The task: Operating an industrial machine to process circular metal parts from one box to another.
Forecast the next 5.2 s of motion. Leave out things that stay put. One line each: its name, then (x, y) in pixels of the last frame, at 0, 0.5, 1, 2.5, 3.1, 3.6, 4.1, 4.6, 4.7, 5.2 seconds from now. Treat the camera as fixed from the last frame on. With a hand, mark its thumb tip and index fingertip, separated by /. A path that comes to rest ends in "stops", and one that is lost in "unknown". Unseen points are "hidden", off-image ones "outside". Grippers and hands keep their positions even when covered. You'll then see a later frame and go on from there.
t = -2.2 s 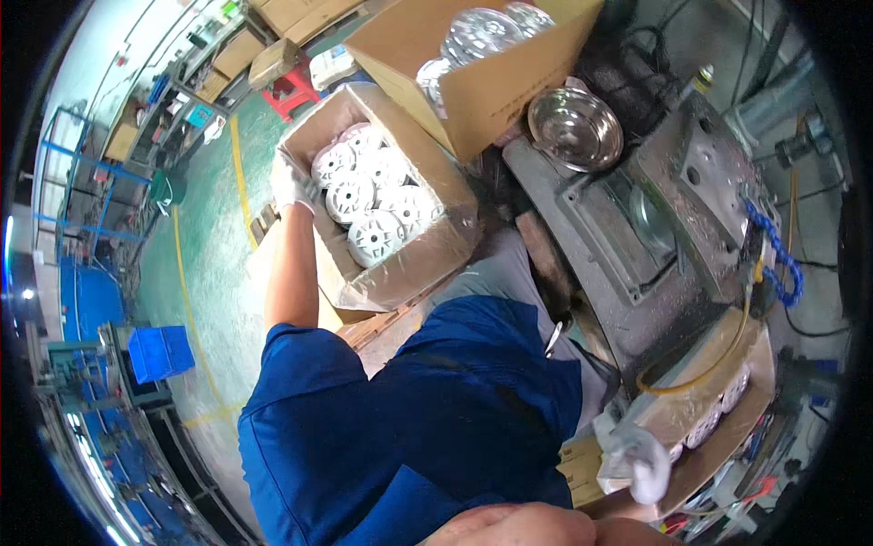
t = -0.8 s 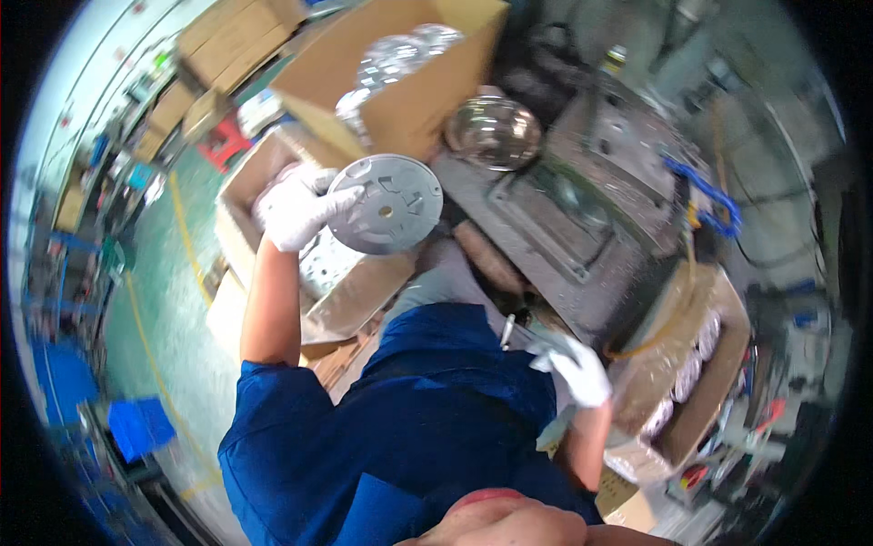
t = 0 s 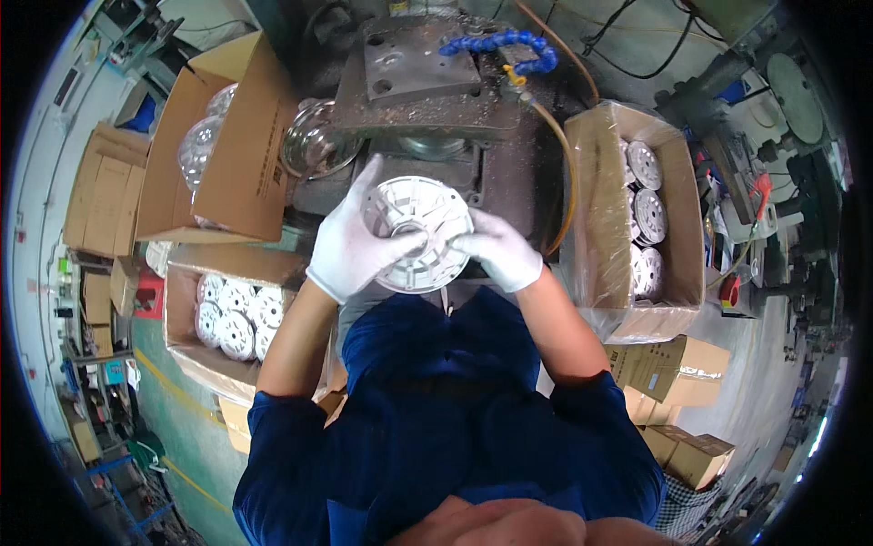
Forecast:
round cast metal disc: (416, 235) (396, 207) (395, 197) (404, 61) stops
left hand: (420, 236)/(372, 165) (395, 199)/(354, 164) (396, 188)/(351, 152) (399, 45)/(364, 53) (405, 49)/(368, 63) (401, 47)/(359, 61) (395, 46)/(363, 53) stops
right hand: (457, 242)/(437, 214) (429, 243)/(417, 235) (431, 231)/(418, 219) (473, 289)/(468, 293) (468, 289)/(466, 294) (475, 288)/(472, 290) (469, 281)/(461, 284) (458, 277)/(445, 285) stops

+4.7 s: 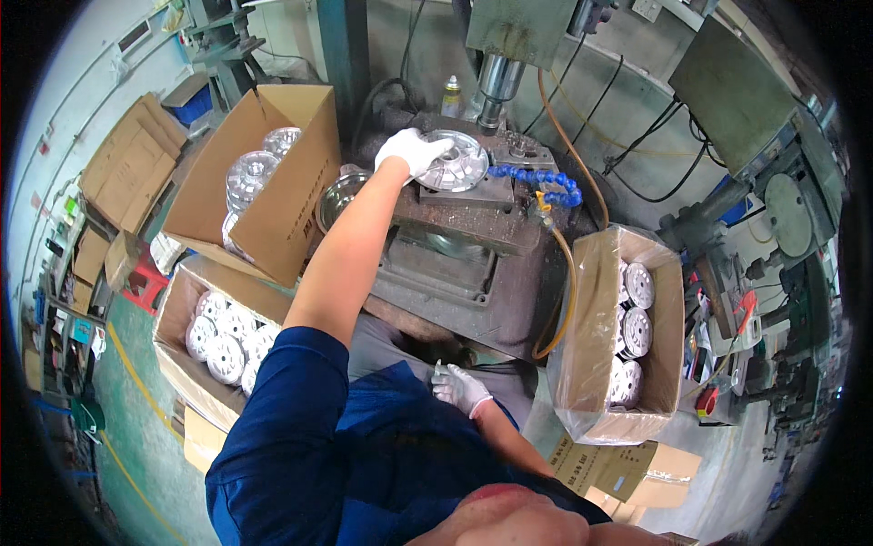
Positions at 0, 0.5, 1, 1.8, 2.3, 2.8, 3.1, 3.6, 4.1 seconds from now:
round cast metal disc: (450, 161) (451, 162) (451, 162) (448, 157) (425, 158) (384, 362) (543, 360) (629, 375) (620, 388)
left hand: (448, 145)/(416, 142) (449, 146)/(417, 143) (451, 144)/(420, 144) (433, 126)/(410, 131) (404, 141)/(396, 134) (377, 333)/(386, 342) (453, 340)/(452, 349) (397, 318)/(399, 328) (368, 305)/(370, 312)
right hand: (450, 365)/(436, 369) (448, 365)/(433, 371) (449, 365)/(435, 370) (451, 362)/(434, 367) (448, 363)/(433, 367) (446, 380)/(455, 343) (597, 370)/(597, 357) (647, 379)/(652, 380) (618, 376)/(625, 366)

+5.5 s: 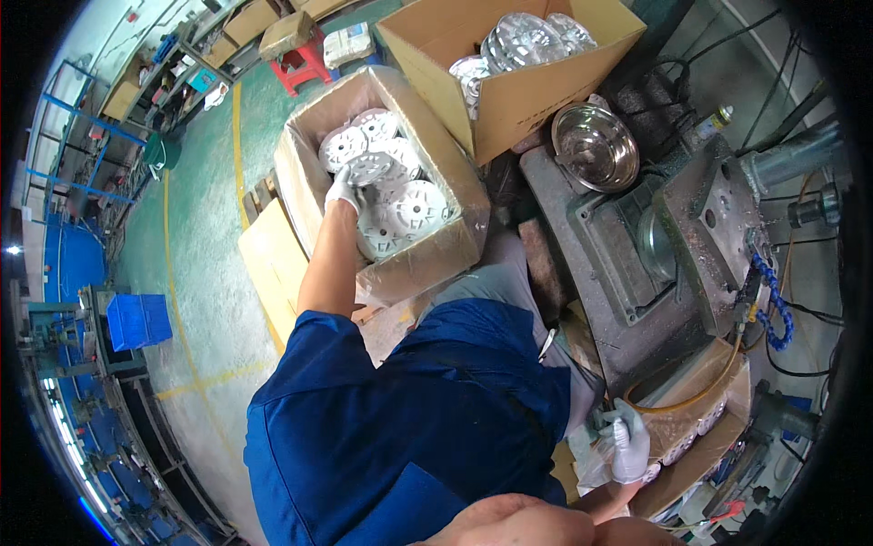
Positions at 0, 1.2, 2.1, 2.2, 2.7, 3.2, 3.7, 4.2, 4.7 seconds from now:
round cast metal disc: (368, 169) (651, 311) (715, 194) stops
left hand: (350, 162)/(360, 162) (654, 309)/(657, 236) (724, 182)/(699, 134) (725, 182)/(696, 135) (723, 184)/(690, 147) (721, 180)/(689, 147) stops
right hand: (618, 419)/(620, 404) (660, 346)/(665, 326) (565, 361)/(558, 354) (563, 365)/(555, 360) (563, 353)/(556, 348) (561, 341)/(543, 336) stops

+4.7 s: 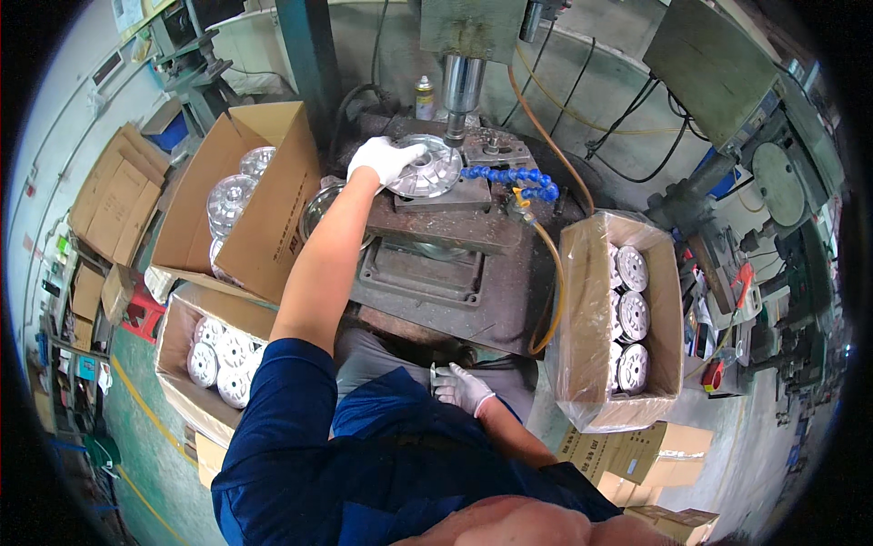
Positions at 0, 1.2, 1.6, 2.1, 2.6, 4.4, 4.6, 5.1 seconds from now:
round cast metal disc: (424, 165) (322, 214) (387, 380) (629, 280) (596, 257) hidden hidden hidden
round cast metal disc: (202, 364) (202, 364) (202, 364) (202, 364) (202, 364) (204, 361) (205, 349) (209, 328)
left hand: (420, 152)/(392, 153) (314, 198)/(324, 194) (404, 342)/(416, 358) (375, 318)/(386, 333) (309, 336)/(318, 346) (203, 362)/(204, 357) (196, 357)/(193, 349) (191, 351)/(193, 339)
right hand: (451, 364)/(435, 373) (446, 372)/(434, 370) (450, 388)/(455, 363) (644, 292)/(646, 293) (611, 269)/(614, 273) (497, 379)/(501, 377) (497, 379)/(501, 377) (467, 369)/(464, 371)

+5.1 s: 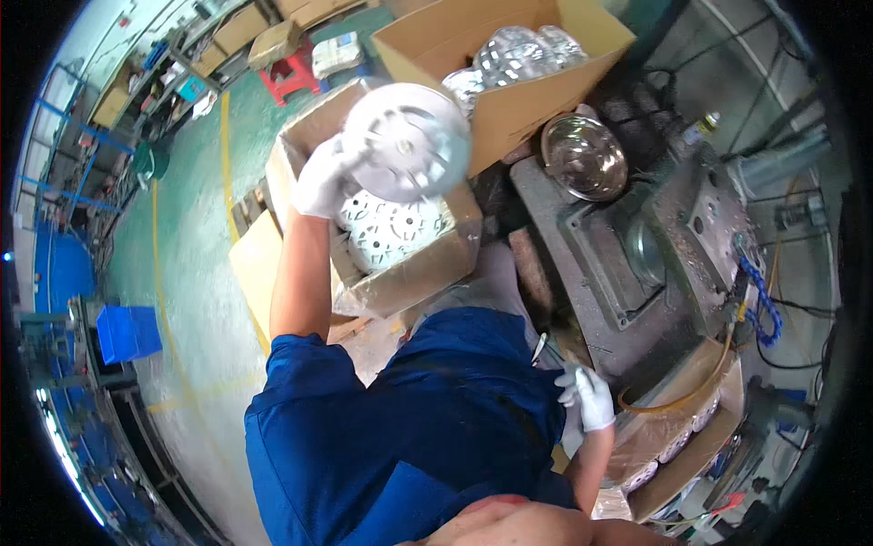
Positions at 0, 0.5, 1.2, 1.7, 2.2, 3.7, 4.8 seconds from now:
round cast metal disc: (405, 143) (634, 319) (715, 244) (723, 216) (712, 204) stops
left hand: (362, 150)/(371, 139) (614, 266)/(642, 219) (697, 212)/(686, 152) (714, 193)/(695, 122) (706, 184)/(677, 149) (705, 185)/(677, 151) (702, 150)/(682, 133)
right hand: (578, 370)/(568, 366) (639, 340)/(640, 307) (606, 339)/(617, 319) (549, 373)/(548, 367) (545, 355)/(543, 347) (553, 348)/(540, 341) (559, 349)/(546, 341)

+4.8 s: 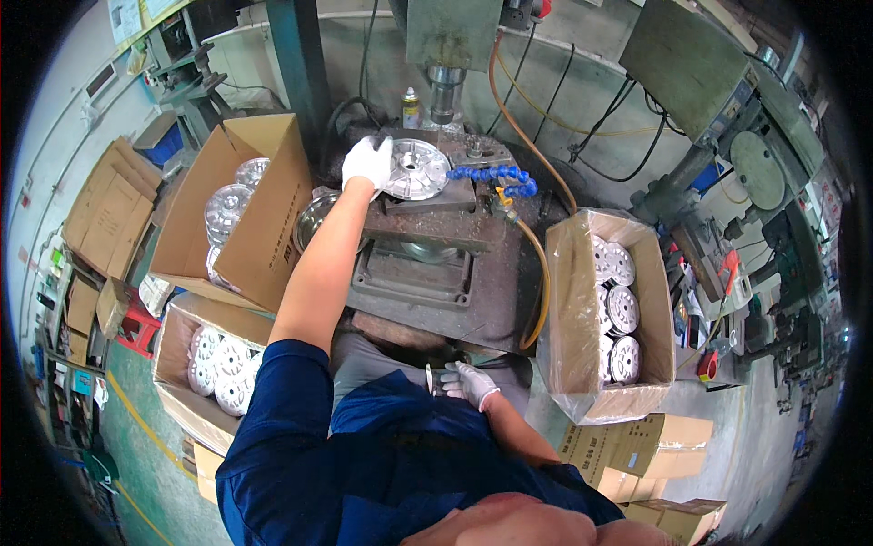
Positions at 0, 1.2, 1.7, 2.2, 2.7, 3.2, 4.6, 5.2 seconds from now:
round cast metal disc: (413, 169) (431, 374) (612, 306) (619, 308) hidden hidden (618, 309) (618, 309)
round cast metal disc: hidden hidden hidden hidden hidden (282, 381) (435, 294) (385, 211)
left hand: (389, 140)/(374, 143) (425, 357)/(428, 370) (395, 320)/(404, 341) (334, 317)/(344, 333) (180, 357)/(190, 359) (251, 378)/(245, 380) (408, 336)/(386, 276) (388, 196)/(359, 179)
right hand: (457, 363)/(445, 367) (459, 379)/(458, 356) (627, 307)/(629, 307) (606, 306)/(615, 307) (646, 321)/(645, 307) (510, 360)/(507, 354) (456, 314)/(453, 291) (428, 341)/(423, 327)

